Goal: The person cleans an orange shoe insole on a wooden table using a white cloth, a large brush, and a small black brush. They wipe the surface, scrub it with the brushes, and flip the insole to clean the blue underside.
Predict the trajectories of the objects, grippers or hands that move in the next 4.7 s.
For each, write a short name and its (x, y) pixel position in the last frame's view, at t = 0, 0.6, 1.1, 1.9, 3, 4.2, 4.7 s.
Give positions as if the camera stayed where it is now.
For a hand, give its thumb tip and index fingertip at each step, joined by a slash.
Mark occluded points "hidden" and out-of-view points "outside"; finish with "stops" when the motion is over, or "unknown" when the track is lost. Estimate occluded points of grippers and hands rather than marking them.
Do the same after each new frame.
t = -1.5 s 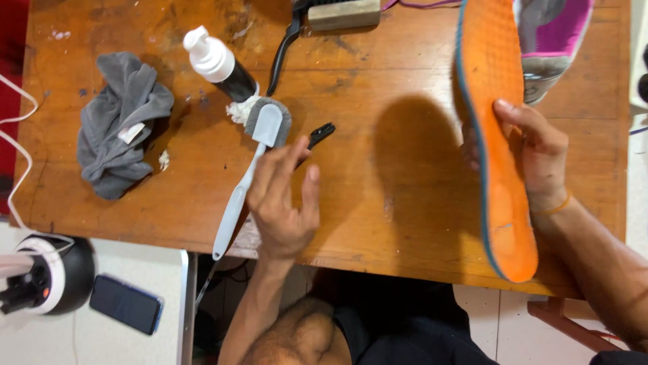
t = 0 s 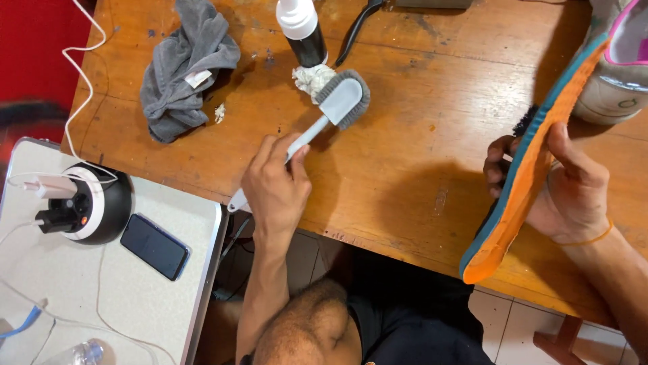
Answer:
orange and blue shoe insole: (532, 157) (534, 162) (570, 161) (564, 174) outside outside outside
large gray long-handled brush: (304, 140) (243, 132) (254, 127) stops
small black brush: (514, 147) (509, 170) (541, 157) (541, 167) outside outside outside
crumpled white cloth: (312, 80) (312, 80) (323, 86) (298, 118) (535, 245) (527, 30) (493, 142)
left hand: (303, 146)/(301, 137) (243, 150)/(233, 122) (338, 102)/(323, 67) (295, 120)/(292, 112) (510, 244)/(538, 240) (477, 38)/(517, 25) (449, 163)/(485, 148)
right hand: (558, 126)/(513, 152) (562, 126)/(518, 155) (599, 128)/(558, 146) (603, 128)/(557, 149) outside outside/(642, 131) outside

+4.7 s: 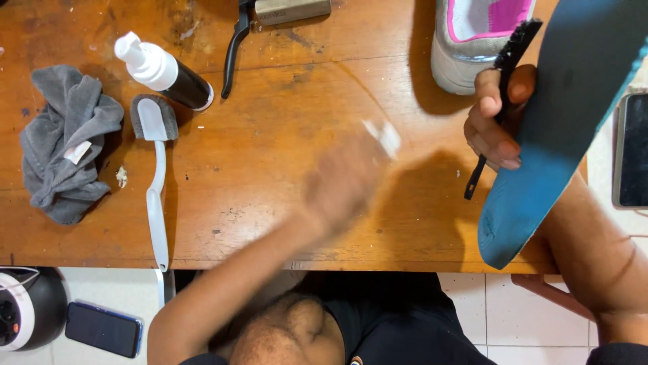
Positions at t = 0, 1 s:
orange and blue shoe insole: (563, 122) (452, 115)
crumpled white cloth: (385, 139) (341, 201)
left hand: (356, 167)/(381, 146) (335, 195)/(349, 204)
right hand: (514, 95)/(492, 110) (475, 71)/(471, 84)

